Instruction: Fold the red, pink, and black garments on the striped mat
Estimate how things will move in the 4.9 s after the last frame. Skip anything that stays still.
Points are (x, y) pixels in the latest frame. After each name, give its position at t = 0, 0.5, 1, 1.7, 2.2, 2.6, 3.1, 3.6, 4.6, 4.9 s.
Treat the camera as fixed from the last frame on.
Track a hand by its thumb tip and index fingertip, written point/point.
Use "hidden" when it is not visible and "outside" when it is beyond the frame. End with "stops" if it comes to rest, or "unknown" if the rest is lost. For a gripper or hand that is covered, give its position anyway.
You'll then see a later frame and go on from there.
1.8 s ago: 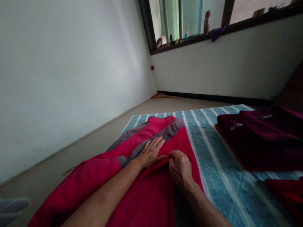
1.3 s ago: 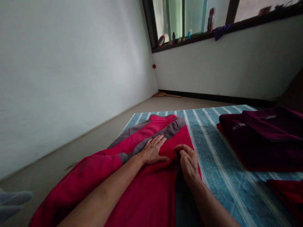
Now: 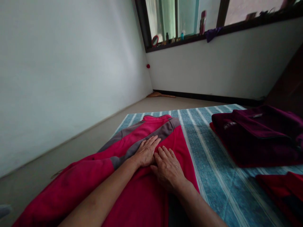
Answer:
pink fleece jacket with gray panels: (134, 173) (134, 173) (134, 173) (134, 169) (134, 167) (135, 165) (132, 172) stops
left hand: (157, 154)/(160, 140) (154, 150)/(158, 138) (158, 141)/(160, 135) (173, 132)/(167, 125) (174, 133)/(168, 125) (160, 138)/(158, 131) (159, 142)/(159, 137) (159, 142)/(159, 138) (159, 141)/(158, 135) (159, 142)/(157, 135)

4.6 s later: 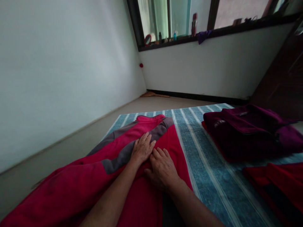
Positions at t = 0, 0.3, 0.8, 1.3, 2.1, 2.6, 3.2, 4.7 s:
pink fleece jacket with gray panels: (125, 173) (125, 173) (125, 173) (125, 173) (125, 173) (125, 173) (123, 184) outside
right hand: (145, 170)/(148, 153) (145, 171)/(148, 154) (145, 170)/(148, 154) (145, 171)/(148, 154) (144, 170)/(147, 154) (145, 170)/(147, 155) (146, 172)/(148, 159) (147, 171)/(150, 164)

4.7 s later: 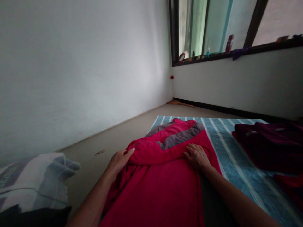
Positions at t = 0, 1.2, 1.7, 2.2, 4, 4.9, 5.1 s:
pink fleece jacket with gray panels: (163, 173) (165, 167) (164, 164) (162, 159) (167, 160) (167, 153) (166, 152)
right hand: (185, 152)/(185, 149) (184, 151)/(185, 150) (179, 145)/(180, 144) (171, 143)/(174, 138) (182, 129)/(183, 129) (180, 135)/(180, 132) (178, 137)/(181, 132)

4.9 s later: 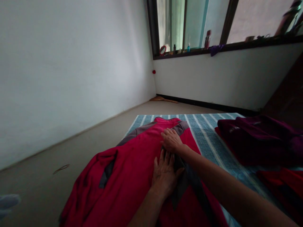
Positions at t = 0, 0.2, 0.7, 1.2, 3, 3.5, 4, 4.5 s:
pink fleece jacket with gray panels: (143, 174) (142, 174) (144, 174) (143, 176) (144, 182) (145, 176) (145, 177) (147, 189)
left hand: (182, 167)/(174, 152) (182, 168)/(174, 153) (170, 163)/(165, 150) (174, 168)/(167, 154) (180, 148)/(178, 143) (181, 138)/(175, 133) (182, 138)/(174, 134) (188, 154)/(181, 145)
right hand: (163, 140)/(163, 136) (161, 143)/(164, 135) (159, 139)/(163, 132) (169, 140)/(171, 139) unknown

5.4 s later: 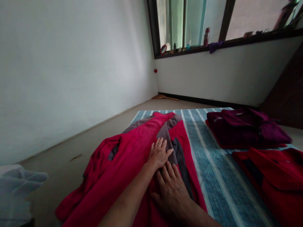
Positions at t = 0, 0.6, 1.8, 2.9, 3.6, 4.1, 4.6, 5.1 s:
pink fleece jacket with gray panels: (142, 168) (142, 167) (138, 181) (135, 181) (136, 174) stops
left hand: (171, 149)/(166, 140) (177, 142)/(170, 135) (159, 201)/(156, 178) (159, 216)/(159, 194) stops
right hand: (149, 195)/(154, 168) (149, 194)/(154, 167) (157, 191)/(156, 173) (158, 186)/(161, 166) (158, 188)/(161, 168) (157, 186)/(160, 168) stops

